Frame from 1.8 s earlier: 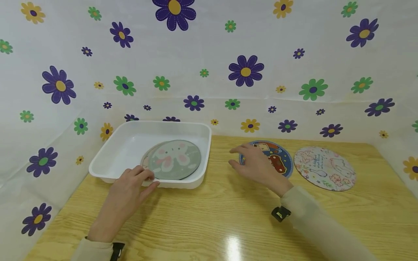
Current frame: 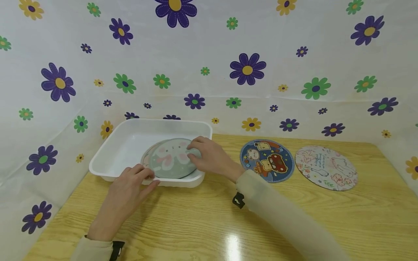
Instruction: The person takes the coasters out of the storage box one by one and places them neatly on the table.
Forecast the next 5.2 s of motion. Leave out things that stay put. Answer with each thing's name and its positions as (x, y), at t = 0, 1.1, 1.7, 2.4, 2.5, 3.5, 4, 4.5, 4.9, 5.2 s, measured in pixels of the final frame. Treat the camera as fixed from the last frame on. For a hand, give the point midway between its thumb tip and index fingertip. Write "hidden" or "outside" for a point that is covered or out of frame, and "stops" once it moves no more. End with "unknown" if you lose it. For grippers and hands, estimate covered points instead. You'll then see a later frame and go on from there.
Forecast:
green bunny coaster: (174, 159) (174, 159) (173, 158) (169, 157) (166, 155) (159, 149) (165, 146) (175, 143) (190, 140) (206, 138)
white plastic storage box: (153, 152) (153, 151) (152, 151) (152, 152) (151, 152) (140, 149) stops
left hand: (154, 178) (154, 178) (153, 178) (153, 178) (151, 178) (138, 174) stops
right hand: (184, 152) (176, 155) (175, 148) (169, 152) (169, 155) (165, 141) (176, 139) (189, 137) (204, 136) (219, 135)

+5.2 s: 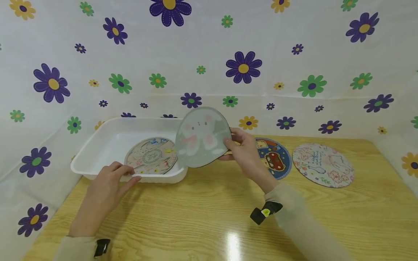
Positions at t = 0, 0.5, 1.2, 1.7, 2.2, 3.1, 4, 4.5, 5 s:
green bunny coaster: (203, 137) (223, 142) (219, 151) (213, 153) (213, 158) stops
right hand: (216, 134) (233, 137) (228, 145) (223, 145) (223, 148) (225, 148) (224, 147) (223, 152) (224, 152)

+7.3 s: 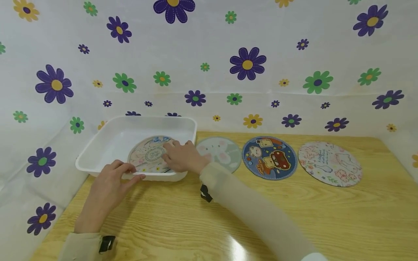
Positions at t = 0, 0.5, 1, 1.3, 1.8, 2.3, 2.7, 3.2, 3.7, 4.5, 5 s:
pastel floral coaster with green center: (154, 154) (154, 154) (154, 154) (154, 154) (153, 153) (150, 151) (149, 148) (159, 144) (166, 143) (188, 145) (203, 145)
right hand: (161, 149) (162, 149) (161, 149) (162, 149) (164, 151) (160, 147) (157, 140) (168, 136) (180, 138) (202, 141) (218, 143)

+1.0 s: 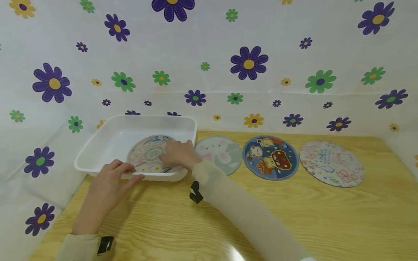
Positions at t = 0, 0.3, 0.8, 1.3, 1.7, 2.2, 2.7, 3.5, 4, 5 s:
pastel floral coaster with green center: (153, 154) (154, 154) (153, 154) (150, 152) (149, 149) (158, 145) (166, 144) (188, 146) (203, 146) (233, 150)
right hand: (161, 150) (161, 149) (164, 151) (160, 148) (157, 140) (168, 136) (180, 138) (203, 141) (219, 143) (248, 147)

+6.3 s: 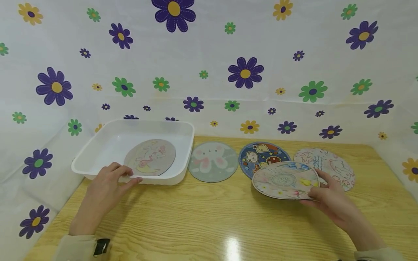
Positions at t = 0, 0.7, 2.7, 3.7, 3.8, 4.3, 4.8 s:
pastel floral coaster with green center: (285, 181) (307, 201) hidden (306, 212) stops
right hand: (299, 176) (323, 191) unknown

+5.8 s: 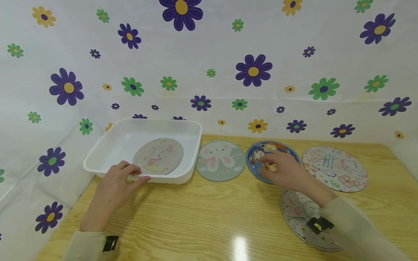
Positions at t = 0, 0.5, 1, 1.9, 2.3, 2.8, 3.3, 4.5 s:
right hand: (249, 164) (236, 163) (220, 160) (193, 158) (181, 159) (170, 157) (164, 153) (163, 158)

